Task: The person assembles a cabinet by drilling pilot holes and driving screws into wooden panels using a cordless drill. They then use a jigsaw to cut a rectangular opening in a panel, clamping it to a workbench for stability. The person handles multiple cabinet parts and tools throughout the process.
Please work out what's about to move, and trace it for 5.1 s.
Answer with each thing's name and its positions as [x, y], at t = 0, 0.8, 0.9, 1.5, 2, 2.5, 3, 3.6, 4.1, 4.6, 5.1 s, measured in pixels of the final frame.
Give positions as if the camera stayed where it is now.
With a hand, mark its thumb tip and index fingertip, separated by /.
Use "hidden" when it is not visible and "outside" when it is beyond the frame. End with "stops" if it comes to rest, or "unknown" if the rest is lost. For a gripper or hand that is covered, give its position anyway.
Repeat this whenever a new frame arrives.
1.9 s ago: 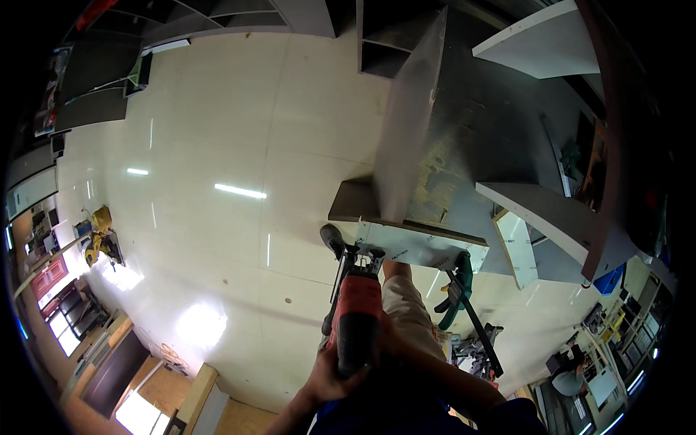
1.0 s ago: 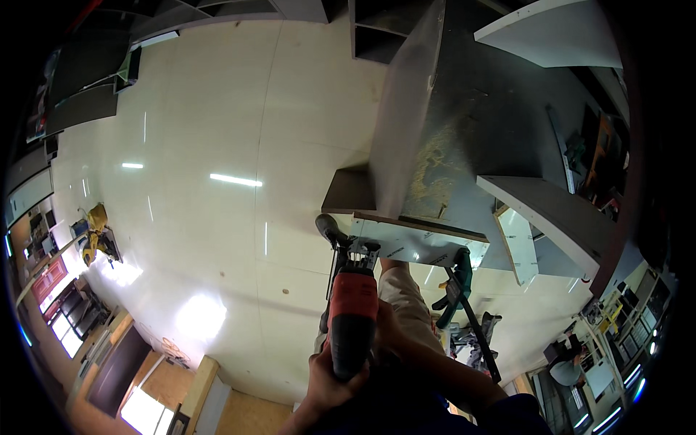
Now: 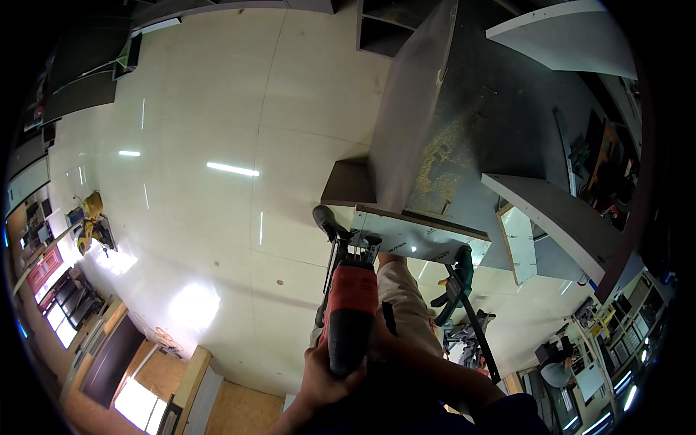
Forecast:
right hand: [353, 298]/[337, 301] [330, 343]/[328, 340] [330, 347]/[326, 338] [336, 348]/[324, 334] [327, 349]/[318, 323] [327, 346]/[318, 330] [332, 345]/[326, 334] stops

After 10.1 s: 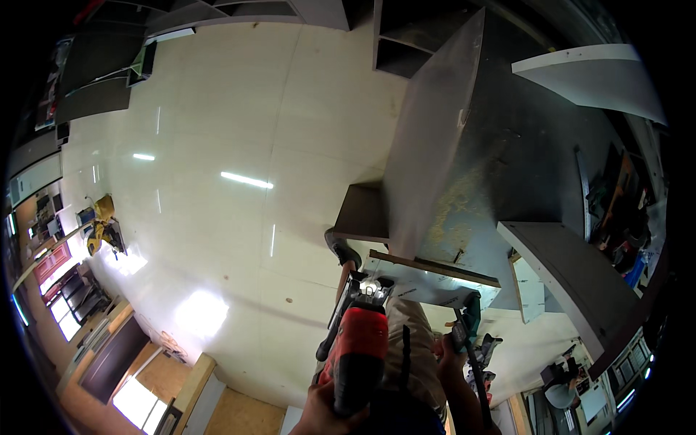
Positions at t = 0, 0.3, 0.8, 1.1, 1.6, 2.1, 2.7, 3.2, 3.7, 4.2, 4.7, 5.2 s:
left hand: [369, 402]/[359, 396] [369, 402]/[356, 401] [370, 401]/[358, 400] [368, 402]/[357, 400] [368, 402]/[356, 399] [368, 398]/[361, 377] [369, 401]/[365, 381] [368, 402]/[354, 402] [368, 401]/[356, 401] stops
right hand: [446, 336]/[441, 347] [446, 335]/[443, 350] [405, 373]/[406, 359] [414, 328]/[419, 305] [416, 321]/[421, 294] [416, 323]/[417, 296] unknown

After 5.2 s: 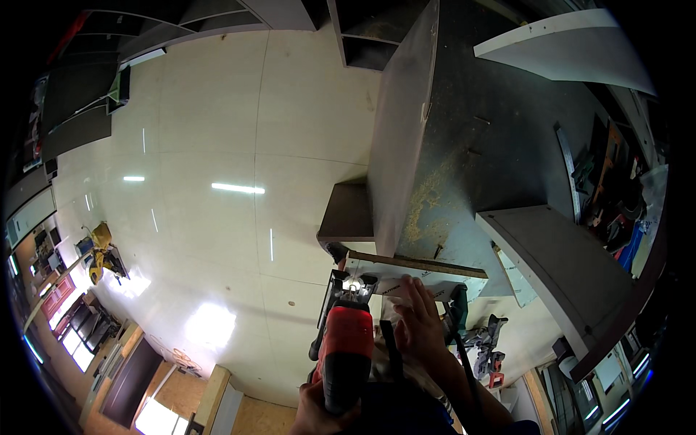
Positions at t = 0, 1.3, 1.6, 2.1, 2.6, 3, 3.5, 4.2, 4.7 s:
right hand: [404, 321]/[400, 310] [397, 298]/[405, 267] stops

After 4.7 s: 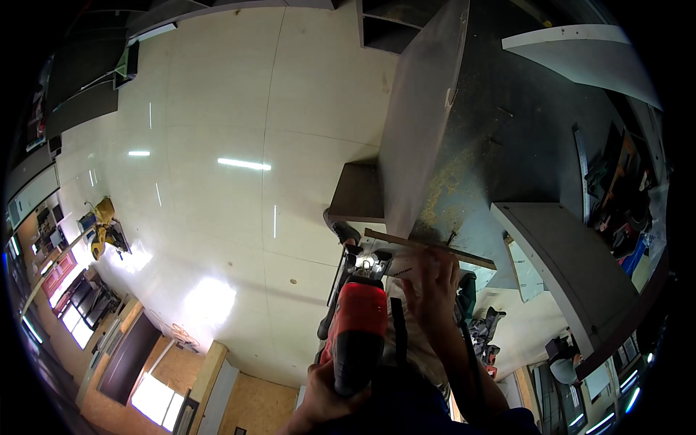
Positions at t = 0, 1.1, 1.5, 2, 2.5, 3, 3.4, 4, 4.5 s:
left hand: [368, 379]/[355, 384] [369, 377]/[358, 379] [369, 379]/[359, 379] [372, 380]/[359, 382] [370, 379]/[359, 383] [371, 377]/[363, 362] [373, 378]/[364, 361] [373, 374]/[365, 377] [372, 377]/[365, 372]

